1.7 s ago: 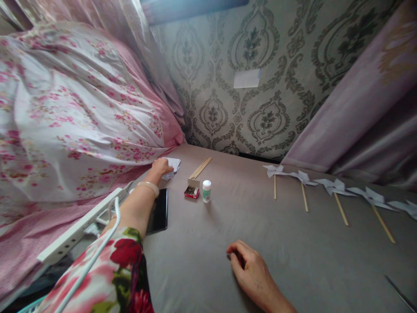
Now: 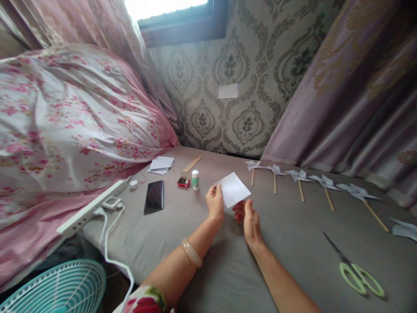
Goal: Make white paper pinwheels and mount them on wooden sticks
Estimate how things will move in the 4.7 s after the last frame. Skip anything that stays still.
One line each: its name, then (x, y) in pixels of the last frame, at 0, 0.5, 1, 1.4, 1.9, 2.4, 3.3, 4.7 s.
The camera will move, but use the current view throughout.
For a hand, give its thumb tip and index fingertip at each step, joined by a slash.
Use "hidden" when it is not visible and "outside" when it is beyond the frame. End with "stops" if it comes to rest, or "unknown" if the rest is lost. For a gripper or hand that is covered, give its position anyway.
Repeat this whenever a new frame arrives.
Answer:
white paper square: (233, 190) (259, 199) (273, 206) (271, 206) (257, 190) (252, 188) (255, 192) (245, 184)
scissors with pale green handles: (347, 263) (347, 263) (347, 263) (347, 263) (347, 263) (347, 263) (350, 270) (292, 213)
left hand: (221, 184)/(222, 189) (245, 189)/(246, 196) (271, 210)/(268, 212) (270, 212)/(268, 215) (258, 199)/(253, 204) (256, 196)/(248, 200) (257, 199)/(251, 203) (250, 192)/(243, 196)
right hand: (248, 199)/(236, 207) (264, 204)/(265, 213) (279, 213)/(280, 221) (277, 213)/(277, 224) (307, 222)/(301, 226) (369, 280)/(367, 285) (373, 291)/(388, 297) (279, 211)/(288, 226)

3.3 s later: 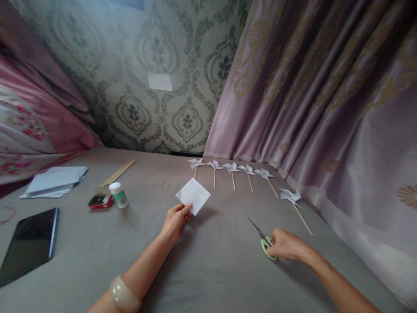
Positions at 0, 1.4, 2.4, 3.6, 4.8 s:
white paper square: (194, 197) (182, 191) (179, 185) (188, 187) (187, 187)
scissors with pale green handles: (264, 238) (224, 213) (196, 222) stops
left hand: (194, 204)/(191, 209) (186, 199)/(181, 205) (183, 196)/(181, 201) (189, 198)/(188, 204) (189, 198)/(187, 204)
right hand: (274, 251)/(281, 253) (212, 213)/(222, 223) (188, 225)/(200, 236) (187, 227)/(200, 238) (185, 228)/(199, 238)

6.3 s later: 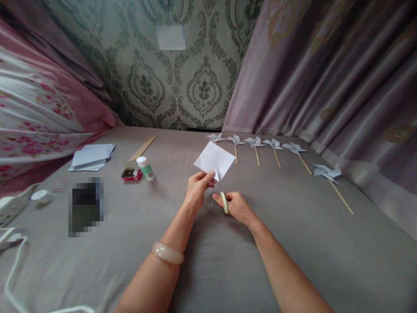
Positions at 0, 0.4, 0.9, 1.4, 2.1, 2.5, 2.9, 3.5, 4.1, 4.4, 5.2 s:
white paper square: (214, 161) (213, 161) (213, 164) (213, 165) (209, 160) (212, 164) (218, 170) (224, 176) (225, 178) (229, 172) (228, 172)
scissors with pale green handles: (222, 192) (221, 192) (220, 192) (220, 192) (219, 195) (248, 179) (256, 178) (256, 177) (249, 177) stops
left hand: (217, 172)/(213, 180) (216, 172)/(213, 179) (216, 174)/(211, 178) (215, 173)/(210, 177) (210, 171)/(206, 175) (212, 172)/(209, 171) (215, 177)/(213, 175) (215, 179)/(215, 179) (216, 177)/(215, 178) (225, 179)/(223, 176) (230, 188)/(223, 188)
right hand: (212, 197)/(227, 207) (212, 197)/(226, 207) (211, 196)/(225, 207) (210, 197)/(224, 208) (211, 204)/(224, 211) (235, 180)/(238, 188) (243, 176)/(243, 182) (242, 178)/(242, 185) (234, 184)/(242, 188) (238, 178)/(243, 186) (238, 177)/(239, 182)

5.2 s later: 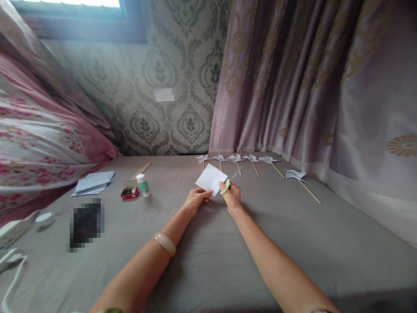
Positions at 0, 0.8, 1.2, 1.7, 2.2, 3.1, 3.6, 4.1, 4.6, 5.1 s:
white paper square: (212, 179) (199, 169) (202, 173) (203, 174) stops
scissors with pale green handles: (229, 182) (214, 197) stops
left hand: (214, 191)/(210, 194) (204, 181)/(202, 185) (207, 183)/(205, 186) (208, 183)/(207, 185) (209, 184)/(207, 186) (209, 184)/(208, 186) (209, 184)/(207, 186) (209, 184)/(207, 187) (209, 184)/(208, 188) (211, 185)/(210, 189)
right hand: (219, 181)/(222, 187) (207, 203)/(219, 211) (208, 208)/(221, 214) (210, 204)/(221, 213) stops

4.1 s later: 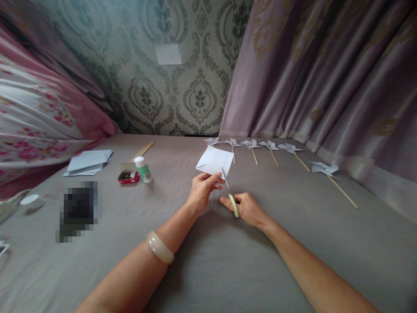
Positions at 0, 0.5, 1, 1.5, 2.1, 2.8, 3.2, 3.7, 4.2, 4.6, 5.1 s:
white paper square: (215, 162) (216, 163) (219, 164) (219, 163) (220, 163) (210, 156) (226, 172) (230, 178) (234, 174) (238, 169) (230, 169)
scissors with pale green handles: (230, 193) (230, 193) (231, 192) (231, 192) (231, 192) (247, 181) (262, 175) (260, 176) (262, 175) (267, 176) (259, 178)
left hand: (223, 175)/(220, 178) (224, 175)/(221, 179) (227, 177)/(224, 181) (226, 177)/(222, 182) (226, 177)/(222, 181) (210, 172)/(208, 171) (217, 179)/(216, 181) (221, 182)/(221, 184) unknown
right hand: (220, 201)/(235, 211) (220, 201)/(235, 211) (221, 199)/(236, 210) (222, 199)/(236, 210) (223, 199)/(236, 209) (233, 185)/(242, 196) (250, 173)/(248, 184) (245, 177)/(249, 186) (246, 179)/(250, 184) (250, 176)/(252, 182) (243, 178)/(246, 188)

